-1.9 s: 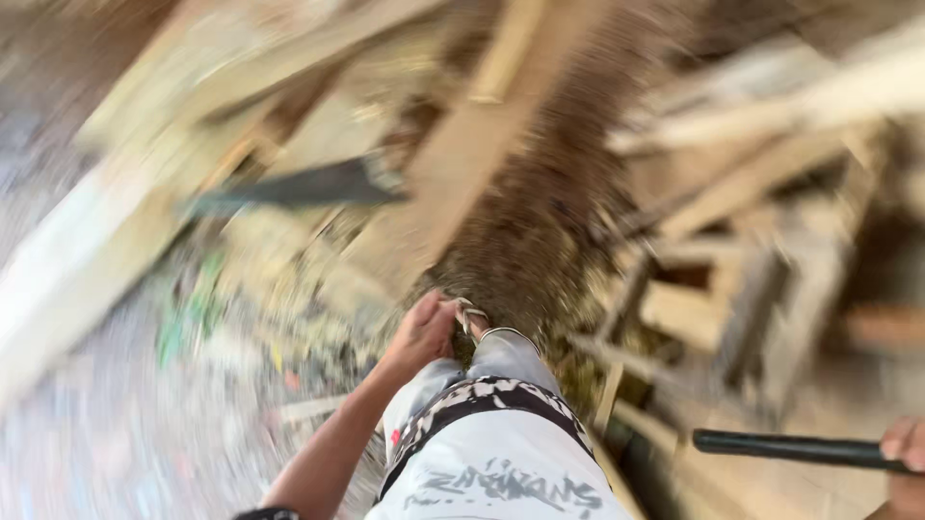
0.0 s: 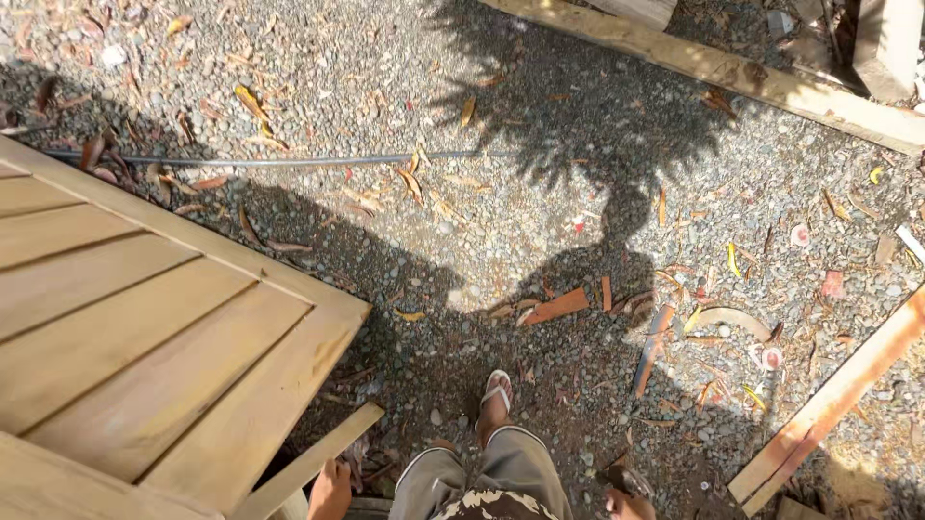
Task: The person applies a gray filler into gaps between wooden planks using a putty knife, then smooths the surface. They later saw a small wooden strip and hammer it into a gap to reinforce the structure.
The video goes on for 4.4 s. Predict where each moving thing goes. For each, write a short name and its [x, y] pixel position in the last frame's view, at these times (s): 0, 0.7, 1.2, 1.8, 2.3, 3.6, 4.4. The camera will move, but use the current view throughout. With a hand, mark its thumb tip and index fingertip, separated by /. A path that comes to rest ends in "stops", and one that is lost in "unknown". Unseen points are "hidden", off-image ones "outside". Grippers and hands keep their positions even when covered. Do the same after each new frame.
claw hammer with black handle: [629, 488] [559, 166] outside outside outside outside outside
small wooden strip: hidden [294, 211] outside outside outside outside outside
left hand: [349, 466]/[349, 471] [298, 194]/[306, 204] outside outside outside outside outside
right hand: [600, 478]/[601, 479] [518, 148]/[528, 164] outside outside outside outside outside

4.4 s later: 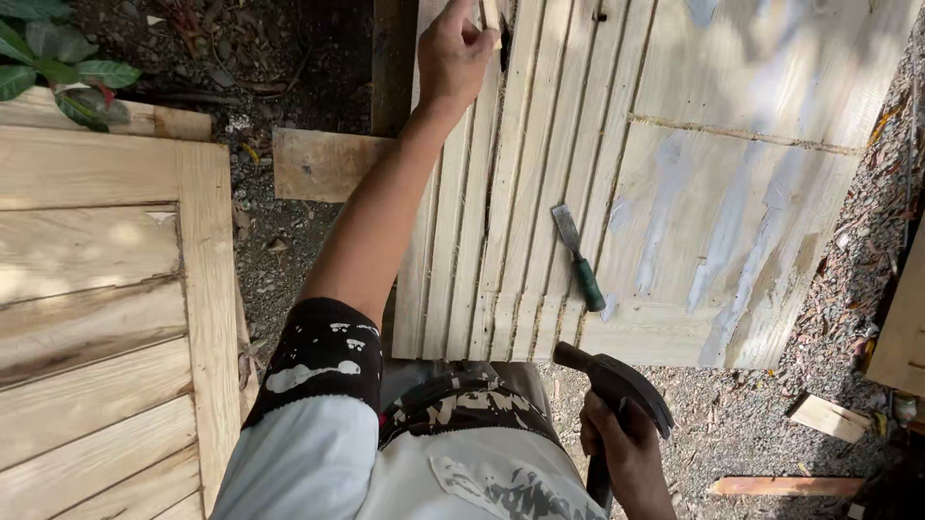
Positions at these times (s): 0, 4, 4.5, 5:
claw hammer with black handle: [607, 426] outside outside [648, 6]
small wooden strip: [491, 19] [505, 35] [506, 43] [503, 42]
left hand: [498, 11]/[484, 5] [512, 53]/[490, 50] [511, 57]/[490, 56] [512, 46]/[488, 47]
right hand: [595, 388]/[589, 396] outside unknown

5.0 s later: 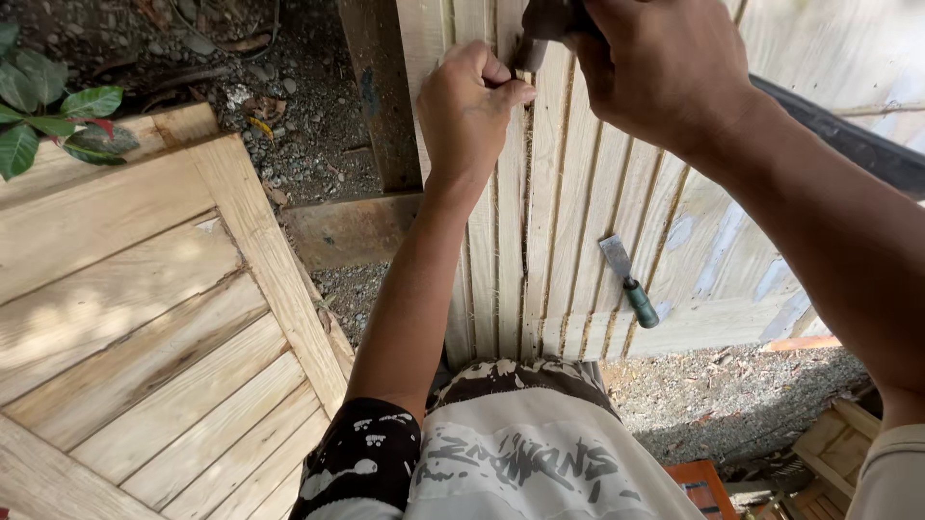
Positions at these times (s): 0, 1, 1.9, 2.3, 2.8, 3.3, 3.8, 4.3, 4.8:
claw hammer with black handle: [730, 84] [483, 441] [294, 376] [276, 265] [234, 57] [375, 79] [371, 94] [378, 120] [359, 66]
left hand: [535, 73]/[503, 86] [359, 321]/[352, 336] outside unknown
right hand: [595, 10]/outside [494, 407]/[492, 395] [373, 397]/[367, 364] [329, 311]/[334, 282] [296, 39]/[326, 92] [437, 66]/[434, 77] [433, 2]/[422, 36] [449, 77]/[439, 92] [420, 52]/[408, 85]

